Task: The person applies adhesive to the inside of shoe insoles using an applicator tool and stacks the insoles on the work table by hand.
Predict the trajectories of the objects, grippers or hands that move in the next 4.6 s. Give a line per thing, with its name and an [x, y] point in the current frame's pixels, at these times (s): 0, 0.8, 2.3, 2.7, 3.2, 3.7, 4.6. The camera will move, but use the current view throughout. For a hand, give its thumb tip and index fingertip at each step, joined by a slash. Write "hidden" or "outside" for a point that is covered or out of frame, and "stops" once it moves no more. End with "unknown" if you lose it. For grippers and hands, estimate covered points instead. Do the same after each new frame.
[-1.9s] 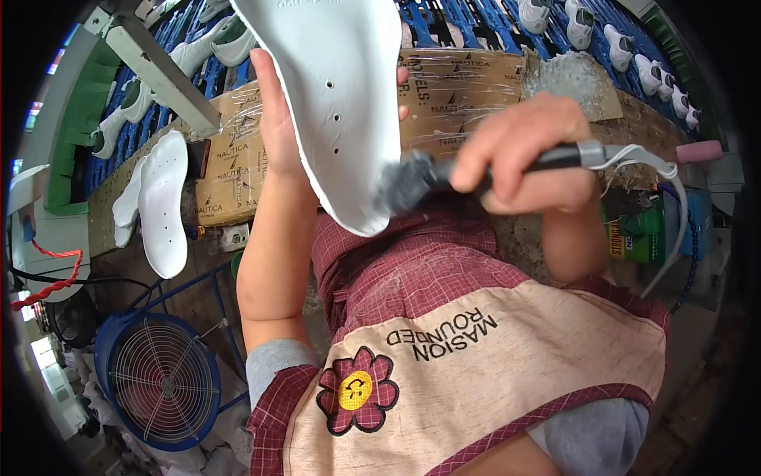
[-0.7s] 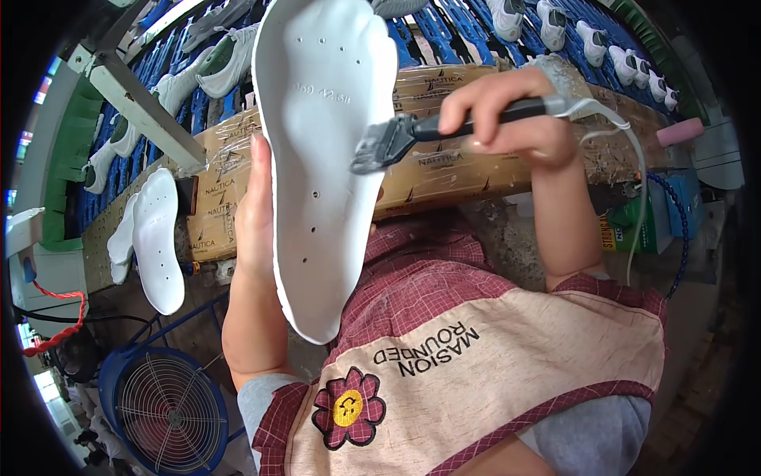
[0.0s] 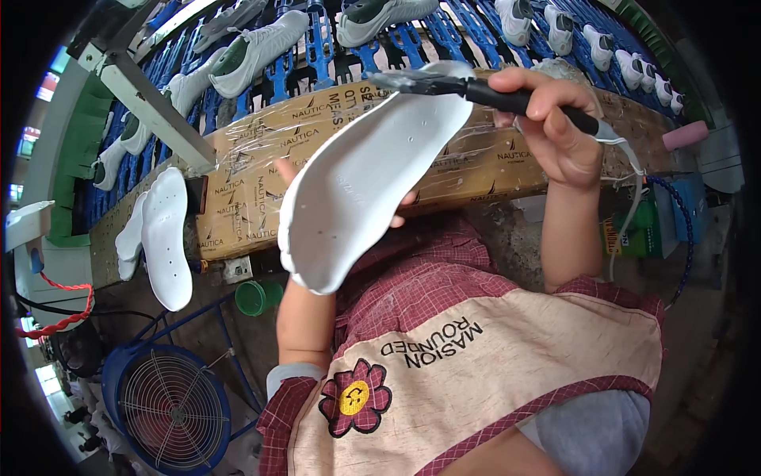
black glue brush with feed tube: [487, 94] [392, 177] [327, 283] [346, 276] [374, 243] [409, 229] [410, 202]
white perforated insole: [371, 173] [349, 140] [277, 144] [255, 139] [249, 126] [287, 117] [320, 136]
left hand: [260, 175]/[334, 134] [284, 195]/[328, 143] [213, 230]/[261, 155] [191, 234]/[250, 147] [178, 230]/[235, 138] [181, 207]/[206, 155] [204, 164]/[262, 122]
right hand: [533, 132]/[520, 122] [379, 198]/[381, 187] [334, 306]/[327, 307] [347, 320]/[336, 323] [371, 286]/[362, 293] [392, 261]/[382, 260] [420, 248]/[429, 245]

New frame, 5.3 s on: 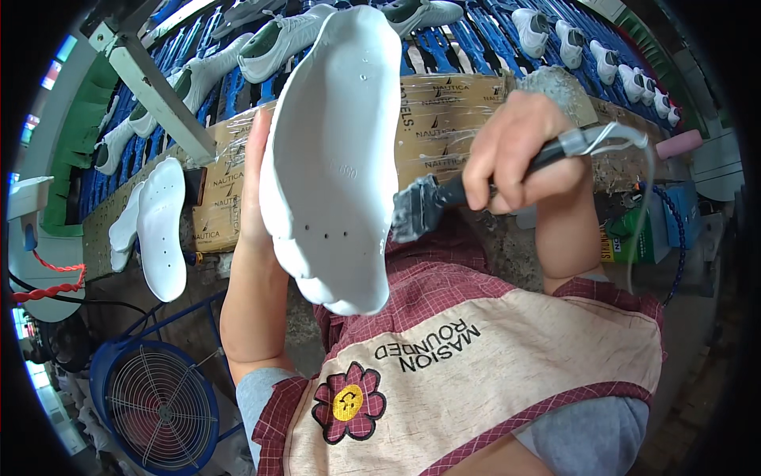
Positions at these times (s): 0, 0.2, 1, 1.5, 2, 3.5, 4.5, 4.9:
black glue brush with feed tube: [487, 176] [487, 172] [557, 108] [584, 126] [587, 121] [564, 107] [459, 128] [402, 172]
white perforated insole: [339, 155] [337, 165] [309, 141] hidden hidden hidden hidden hidden
white perforated insole: [160, 228] [160, 228] [160, 228] [160, 228] [160, 228] [375, 143] [393, 144] [365, 136]
left hand: [246, 122]/[316, 109] [251, 133]/[317, 123] [226, 182]/[265, 134] unknown
right hand: [500, 208]/[501, 211] [498, 199]/[496, 198] [581, 122]/[572, 120] [600, 139]/[595, 139] [604, 130]/[600, 131] [591, 122]/[580, 122] [456, 149]/[463, 130] [399, 183]/[403, 175]

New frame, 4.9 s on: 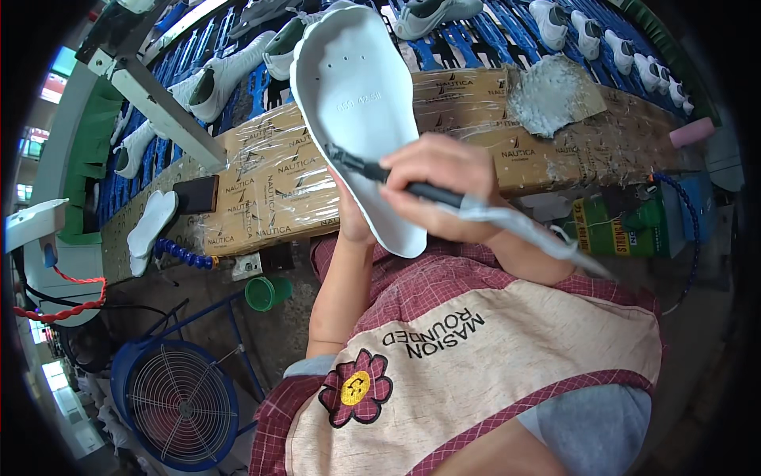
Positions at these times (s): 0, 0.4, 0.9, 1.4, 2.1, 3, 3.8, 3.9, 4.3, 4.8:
black glue brush with feed tube: [392, 178] [391, 193] [358, 234] [348, 255] [375, 238] [406, 179] [410, 132] [440, 171] [456, 125] [501, 91]
white perforated insole: [360, 133] [359, 136] [311, 146] [273, 152] [263, 149] [283, 143] [290, 177] [292, 179] [317, 169] [273, 150]
left hand: [320, 175]/[368, 139] [334, 182]/[376, 146] [281, 179]/[326, 123] [241, 166]/[294, 105] [208, 191]/[264, 112] [225, 142]/[306, 100] [247, 143]/[309, 126] [247, 151]/[312, 130] [258, 175]/[308, 150] [223, 181]/[298, 129]
right hand: [391, 188]/[393, 182] [378, 227]/[378, 222] [355, 265]/[353, 263] [354, 294]/[353, 288] [379, 255]/[375, 258] [417, 250]/[418, 248] [456, 209]/[462, 198] [464, 208]/[469, 197] [482, 190]/[476, 183] [564, 110]/[547, 119]

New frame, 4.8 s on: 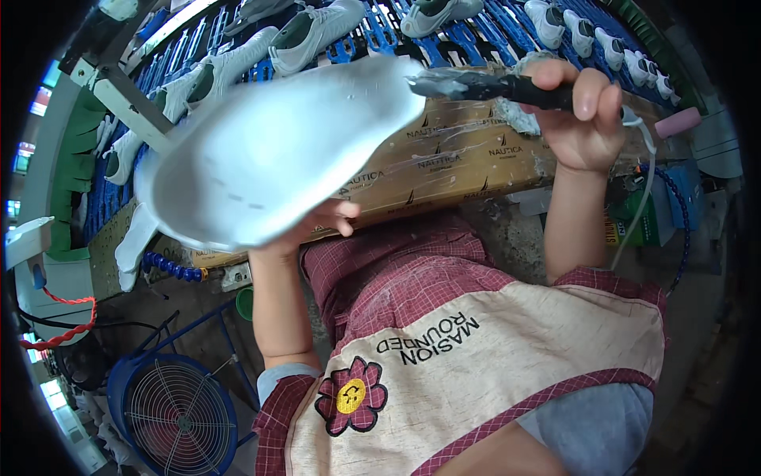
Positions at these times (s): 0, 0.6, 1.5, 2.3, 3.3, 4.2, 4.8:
black glue brush with feed tube: [517, 89] [387, 152] [320, 302] [359, 252] [396, 205] [402, 176] [450, 163]
white perforated insole: [279, 149] [329, 152] [281, 172] [244, 171] [263, 153] [287, 170] [273, 196]
left hand: [217, 187]/[297, 131] [271, 184]/[330, 137] [242, 198]/[307, 137] [182, 214]/[232, 129] [190, 182]/[222, 140] [211, 139]/[259, 111] [208, 167]/[254, 145]
right hand: [576, 108]/[560, 117] [377, 179]/[389, 160] [318, 298]/[315, 296] [357, 297]/[364, 299] [389, 244]/[376, 240] [396, 198]/[399, 194] [473, 205]/[476, 194]

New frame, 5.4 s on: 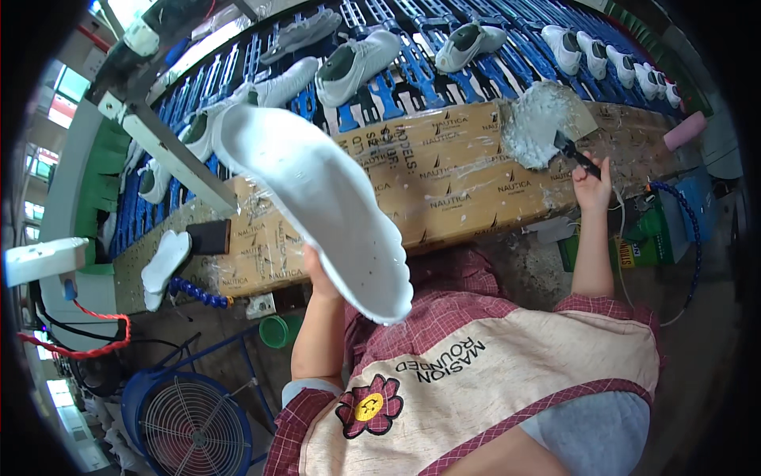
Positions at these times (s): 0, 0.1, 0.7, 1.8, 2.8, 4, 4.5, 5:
black glue brush with feed tube: [579, 157] [598, 154] [601, 145] [595, 132] [611, 124] [591, 121] stops
white perforated insole: [321, 200] [261, 142] hidden hidden hidden hidden hidden hidden
stack of white insoles: [301, 35] [301, 35] [301, 35] [301, 35] [301, 35] outside [336, 1] [319, 51]
left hand: [285, 242]/[307, 203] [184, 208]/[217, 135] [111, 18]/[108, 21] unknown
right hand: [607, 167]/[596, 167] [618, 166]/[609, 167] [623, 155]/[616, 158] [617, 140]/[611, 142] [631, 134]/[625, 134] [607, 119]/[600, 121] [607, 113]/[598, 113] [609, 118]/[601, 120]

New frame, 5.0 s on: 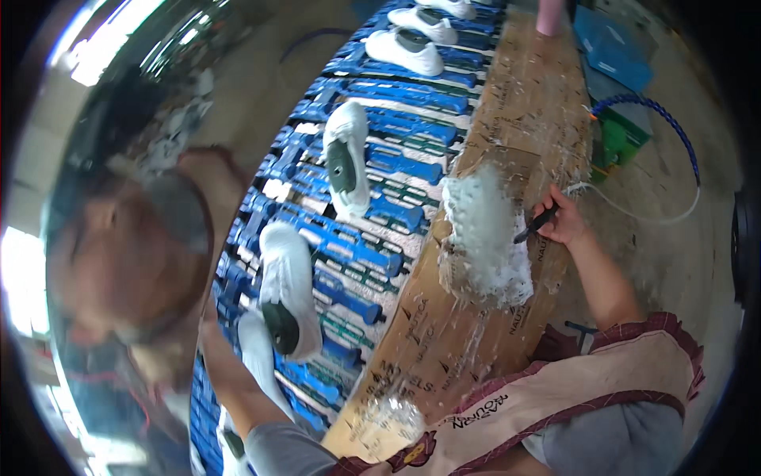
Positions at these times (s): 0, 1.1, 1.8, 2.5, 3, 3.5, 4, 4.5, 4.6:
stack of white insoles: [259, 357] [410, 453] [405, 464] [405, 442] [422, 465] outside stops
white perforated insole: hidden hidden outside [395, 451] outside outside outside outside outside
left hand: [199, 309]/[192, 301] outside/[420, 474] outside [392, 464]/[377, 454] outside/[408, 471] outside outside outside outside
right hand: [551, 194]/[550, 214] [567, 212]/[565, 230] [566, 213]/[563, 232] [561, 212]/[558, 230] unknown

